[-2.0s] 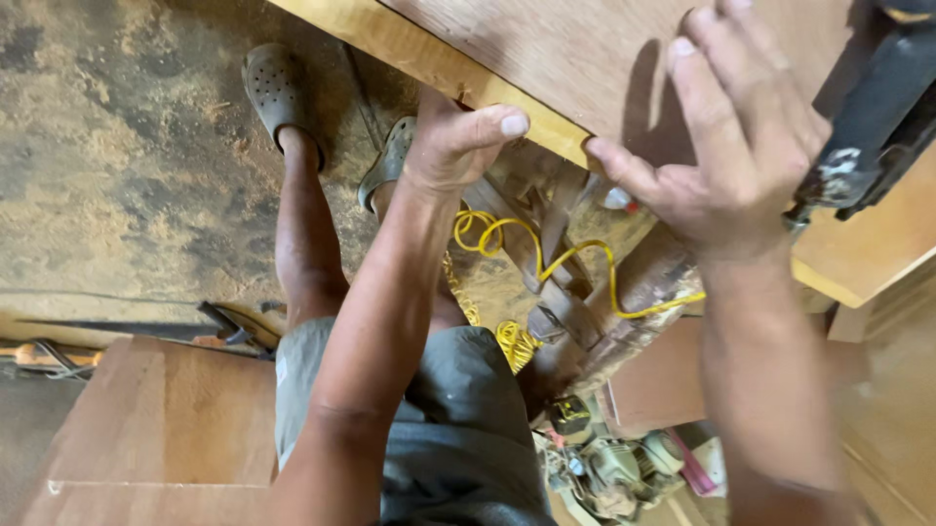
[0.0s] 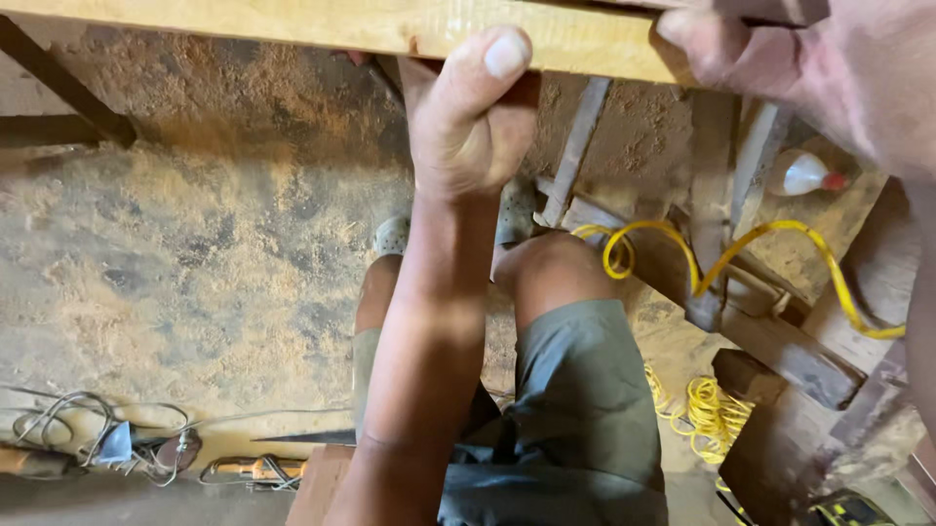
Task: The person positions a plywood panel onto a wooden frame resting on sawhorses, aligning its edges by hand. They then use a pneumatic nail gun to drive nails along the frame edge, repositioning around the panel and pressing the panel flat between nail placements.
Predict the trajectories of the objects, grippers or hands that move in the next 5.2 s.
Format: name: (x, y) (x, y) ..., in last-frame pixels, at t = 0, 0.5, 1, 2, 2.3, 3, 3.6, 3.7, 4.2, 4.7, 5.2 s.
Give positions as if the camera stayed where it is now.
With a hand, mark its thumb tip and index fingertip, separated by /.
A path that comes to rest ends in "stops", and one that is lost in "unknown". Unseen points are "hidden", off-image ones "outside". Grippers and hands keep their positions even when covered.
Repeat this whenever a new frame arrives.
yellow coiled air hose: (702, 278) (702, 278) (702, 278) (702, 278) (702, 278) (651, 281) (676, 290) (685, 295) (682, 314) (610, 301) (593, 350)

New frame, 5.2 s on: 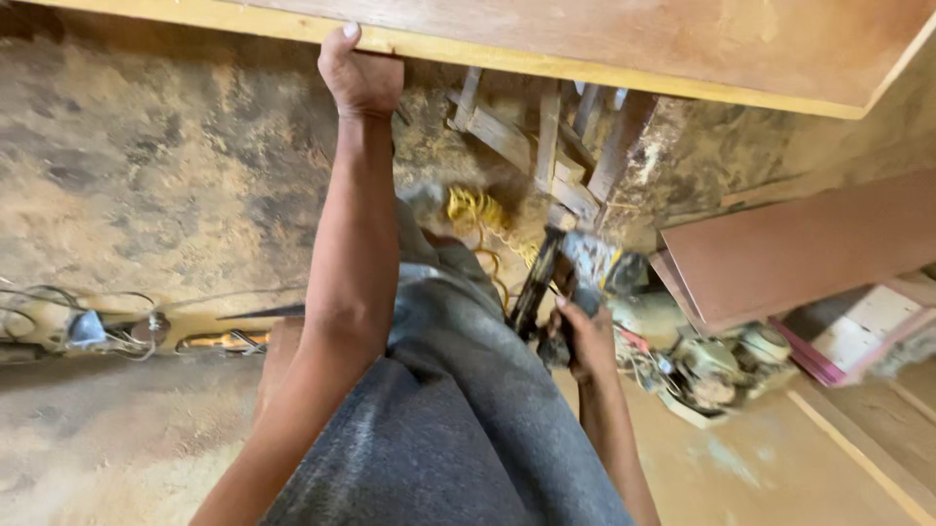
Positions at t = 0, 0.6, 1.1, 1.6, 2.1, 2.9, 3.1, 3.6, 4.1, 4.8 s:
pneumatic nail gun: (581, 285) (598, 348) (700, 474) (728, 459) (737, 403) (774, 348) (798, 333) (824, 311) (824, 306) (903, 356)
yellow coiled air hose: (480, 216) (521, 276) (682, 380) (688, 351) (723, 274) (707, 343) (748, 325) (795, 267) (798, 267) (842, 331)
left hand: (349, 23)/outside (467, 124)/(472, 125) (659, 440)/(682, 440) (712, 409)/(723, 401) (759, 314)/(761, 313) (851, 302)/(850, 300) (850, 311)/(850, 309) (874, 345)/(873, 345) unknown
right hand: (558, 298)/(562, 303) (580, 361)/(581, 346) (678, 466)/(686, 443) (698, 452)/(700, 443) (717, 393)/(716, 388) (761, 352)/(765, 349) (778, 344)/(781, 339) (814, 307)/(799, 304) (820, 303)/(801, 301) (922, 346)/(881, 348)

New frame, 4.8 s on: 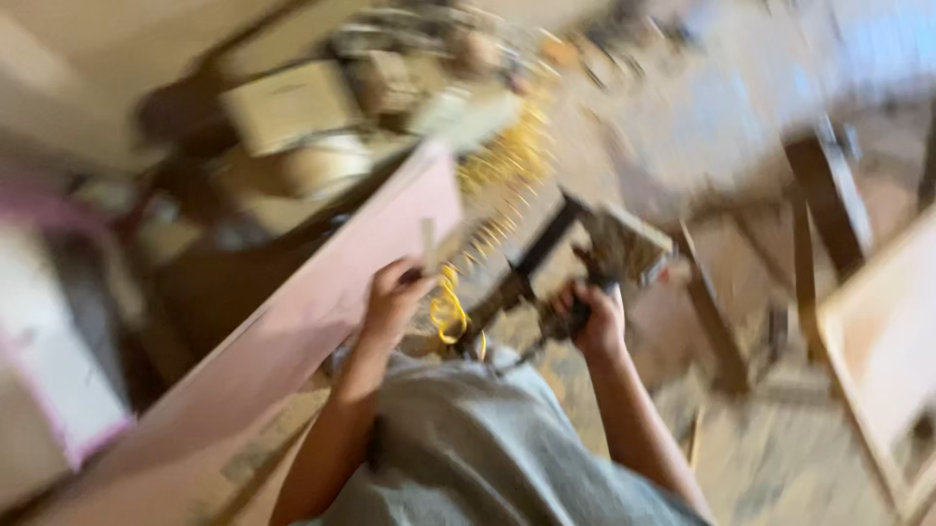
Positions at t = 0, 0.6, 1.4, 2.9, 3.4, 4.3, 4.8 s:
pneumatic nail gun: (585, 263) (804, 281) (901, 127) outside outside outside outside
yellow coiled air hose: (468, 256) (736, 158) (786, 17) hidden hidden outside outside
strip of nails: (429, 245) (749, 244) (882, 98) outside hidden hidden hidden
left hand: (433, 288)/(432, 280) (739, 242)/(733, 238) (875, 99)/(866, 96) outside/(932, 66) outside outside outside
right hand: (584, 293)/(579, 255) (790, 290)/(779, 264) (891, 130)/(882, 131) outside outside outside outside

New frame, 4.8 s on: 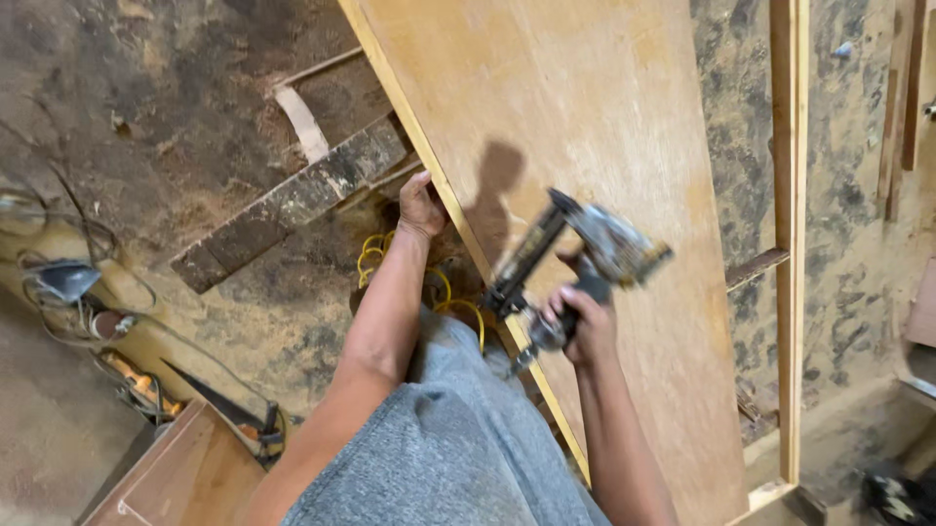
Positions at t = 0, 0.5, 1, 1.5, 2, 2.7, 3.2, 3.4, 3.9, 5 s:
pneumatic nail gun: (582, 263) (504, 184) (502, 184) (516, 206) (535, 243) (556, 299) (567, 328) (574, 343) (589, 385) (596, 433)
yellow coiled air hose: (383, 260) (363, 260) (366, 266) (373, 271) (398, 299) (420, 384) (460, 400) (457, 412) (456, 439) (464, 444)
left hand: (431, 155)/(460, 138) (429, 151)/(450, 145) (455, 218)/(472, 225) (466, 235)/(454, 214) (488, 272)/(486, 247) (514, 322)/(508, 295) (524, 345)/(517, 319) (531, 361)/(527, 335) (544, 395)/(544, 367) (554, 434)/(552, 407)
right hand: (565, 292)/(561, 255) (498, 221)/(495, 216) (491, 214)/(486, 207) (503, 236)/(493, 224) (525, 274)/(514, 262) (549, 325)/(538, 315) (559, 353)/(549, 343) (566, 369)/(557, 359) (579, 408)/(572, 399) (584, 454)/(577, 441)

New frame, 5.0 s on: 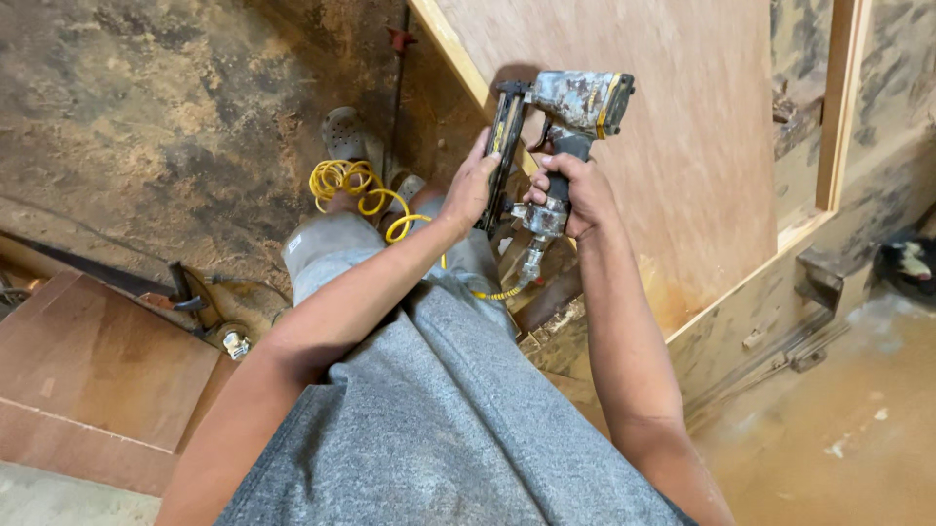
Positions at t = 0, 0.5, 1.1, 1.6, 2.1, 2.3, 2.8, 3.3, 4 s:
pneumatic nail gun: (562, 129) (562, 146) (554, 152) (555, 166) (558, 181) (558, 188) (563, 191) (545, 201) (539, 203)
yellow coiled air hose: (358, 187) (366, 184) (378, 174) (389, 174) (395, 177) (399, 179) (411, 182) (466, 217) (473, 224)
left hand: (498, 149)/(494, 120) (506, 159)/(493, 133) (502, 166)/(495, 143) (504, 182)/(498, 161) (508, 194)/(505, 176) (507, 200)/(503, 182) (502, 180)/(483, 161) (473, 74)/(459, 50) (469, 82)/(446, 68)
right hand: (546, 159)/(535, 150) (547, 176)/(536, 169) (545, 181)/(533, 174) (547, 194)/(537, 187) (552, 207)/(541, 199) (551, 213)/(540, 203) (552, 214)/(541, 205) (533, 218)/(528, 212) (524, 218)/(522, 214)

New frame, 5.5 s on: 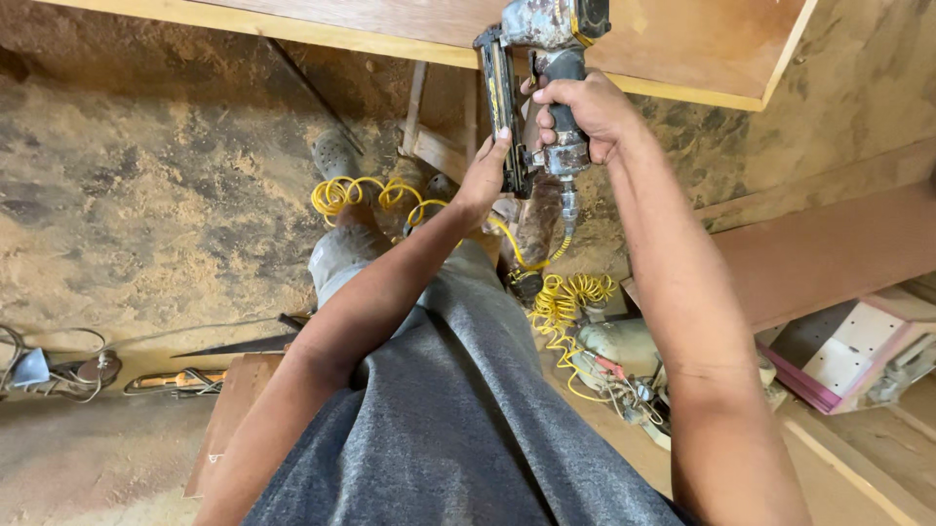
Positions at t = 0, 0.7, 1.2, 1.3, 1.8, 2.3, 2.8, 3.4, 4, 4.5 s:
pneumatic nail gun: (547, 61) (598, 70) (643, 84) (649, 85) (685, 90) (716, 101) (701, 107) (641, 224) (733, 55) (721, 22)
yellow coiled air hose: (392, 194) (423, 196) (449, 201) (450, 203) (469, 212) (505, 236) (512, 244) (541, 326) (617, 205) (628, 218)
left hand: (506, 125)/(524, 128) (554, 125)/(569, 132) (588, 133)/(597, 148) (594, 133)/(602, 147) (632, 129)/(634, 146) (662, 131)/(662, 153) (557, 267)/(544, 261) (570, 321)/(548, 330) (690, 81)/(702, 75) (683, 66)/(659, 48)
right hand: (540, 94)/(528, 92) (590, 98)/(580, 98) (632, 103)/(622, 103) (638, 104)/(629, 102) (671, 108)/(661, 107) (701, 111)/(687, 108) (694, 113)/(677, 109) (637, 239)/(638, 247) (729, 95)/(718, 90) (724, 56)/(729, 62)

